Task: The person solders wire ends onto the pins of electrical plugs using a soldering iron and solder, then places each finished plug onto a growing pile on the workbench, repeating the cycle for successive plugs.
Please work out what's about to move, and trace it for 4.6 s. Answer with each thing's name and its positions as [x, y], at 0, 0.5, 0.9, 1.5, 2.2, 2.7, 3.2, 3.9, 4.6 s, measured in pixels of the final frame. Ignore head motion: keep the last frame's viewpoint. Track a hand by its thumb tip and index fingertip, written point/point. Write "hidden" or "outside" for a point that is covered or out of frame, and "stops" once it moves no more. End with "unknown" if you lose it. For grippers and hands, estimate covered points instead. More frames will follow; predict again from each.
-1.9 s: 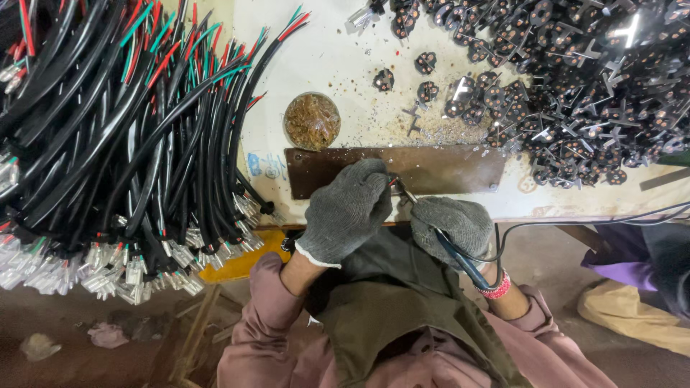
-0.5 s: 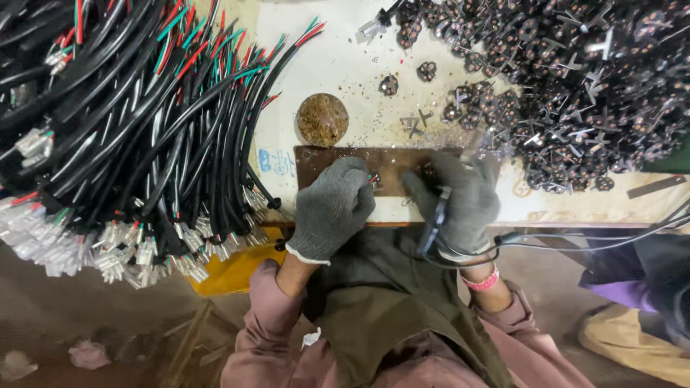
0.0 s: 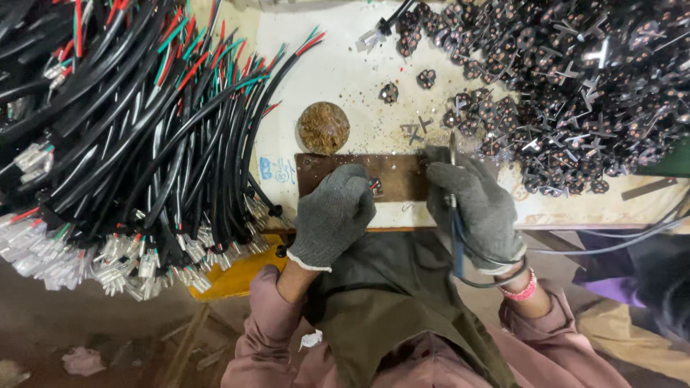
blue-handled soldering iron: [454, 213] [429, 222] [499, 265] [453, 233] [463, 221] [475, 209] [465, 206] [496, 209] [443, 232]
black cable with round plug attached: [373, 186] [374, 188] [374, 193] [387, 198] [391, 197] [375, 212] hidden hidden hidden
small round black plug with metal pins: [427, 162] [413, 173] stops
black cable with red and green wires: [170, 138] [170, 138] [170, 138] [170, 138] [170, 138] [170, 138] [154, 135] [373, 246] [382, 225]
left hand: [366, 194]/[364, 190] [367, 195]/[364, 188] [369, 199]/[367, 195] [383, 213]/[385, 200] [386, 210]/[385, 199] [354, 231]/[355, 203] [223, 169]/[203, 152] [366, 263]/[373, 239] [373, 230]/[375, 220]
right hand: [437, 188]/[442, 170] [421, 203]/[410, 177] [447, 215]/[446, 203] [434, 211]/[437, 202] [434, 197]/[445, 184] [448, 191]/[471, 177] [438, 187]/[454, 170] [445, 207]/[434, 184] [401, 228]/[425, 205]

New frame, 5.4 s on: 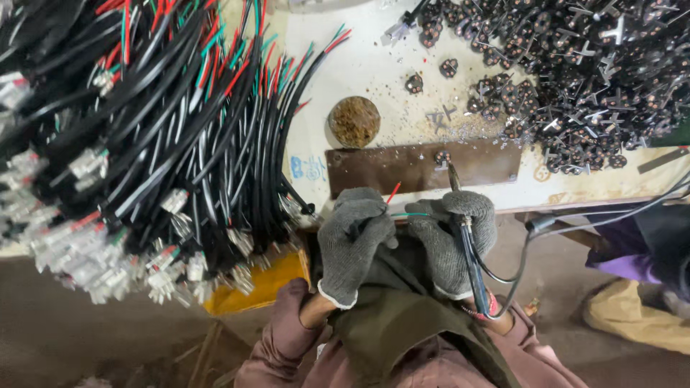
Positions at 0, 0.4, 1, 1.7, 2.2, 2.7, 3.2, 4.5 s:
blue-handled soldering iron: [467, 237] [466, 245] [471, 221] [476, 201] [462, 241] [449, 246] [447, 245] [447, 238]
small round black plug with metal pins: [442, 160] [442, 160] [442, 160] [433, 162] [407, 174] stops
black cable with red and green wires: [382, 212] [398, 223] [408, 221] [368, 202] [387, 192] stops
left hand: [385, 224]/[381, 214] [394, 243]/[396, 229] [407, 233]/[404, 222] [370, 197]/[364, 191] [393, 196]/[391, 186] stops
right hand: [413, 220]/[440, 209] [413, 233]/[446, 220] [423, 225]/[443, 198] [434, 185]/[451, 168] [438, 226]/[439, 212] [424, 237]/[426, 220] [421, 233]/[425, 221] [419, 223]/[424, 217]

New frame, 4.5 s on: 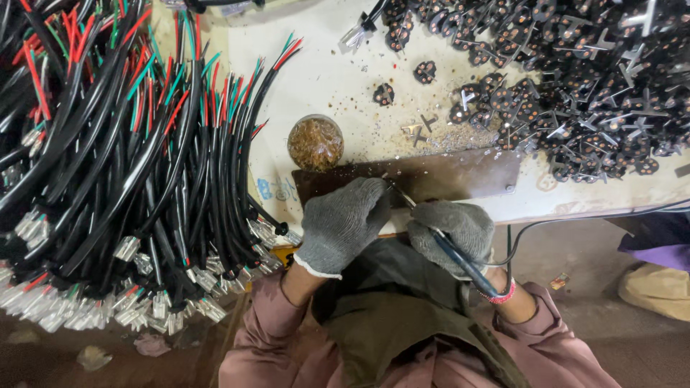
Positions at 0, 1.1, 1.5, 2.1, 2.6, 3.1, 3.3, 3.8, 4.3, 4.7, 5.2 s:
blue-handled soldering iron: [444, 241] [404, 237] [443, 233] [448, 233] [448, 230] [469, 220] [432, 227] [423, 220] [429, 217] [424, 216] [439, 217]
small round black plug with metal pins: [387, 182] [384, 177] [384, 176] [362, 183] [362, 186] [257, 169] [355, 197] [378, 184] stops
black cable with red and green wires: [377, 196] [376, 194] [378, 193] [373, 214] [369, 216] [290, 195] [364, 221] [373, 202] stops
left hand: [384, 199]/[381, 192] [384, 189]/[375, 184] [386, 190]/[378, 182] [377, 221]/[378, 212] [381, 218]/[383, 213] [310, 186]/[302, 181] [368, 229]/[365, 223] [373, 208]/[373, 192] [374, 205]/[375, 192] [375, 202]/[372, 188] [377, 199]/[374, 188]
right hand: [413, 224]/[420, 217] [389, 231]/[383, 216] [401, 217]/[414, 207] [400, 220]/[417, 207] [400, 216]/[419, 210] [425, 200]/[455, 189] [404, 210]/[414, 200] [395, 202]/[403, 185] [394, 199]/[407, 187] [391, 208]/[403, 185] [405, 218]/[409, 183]

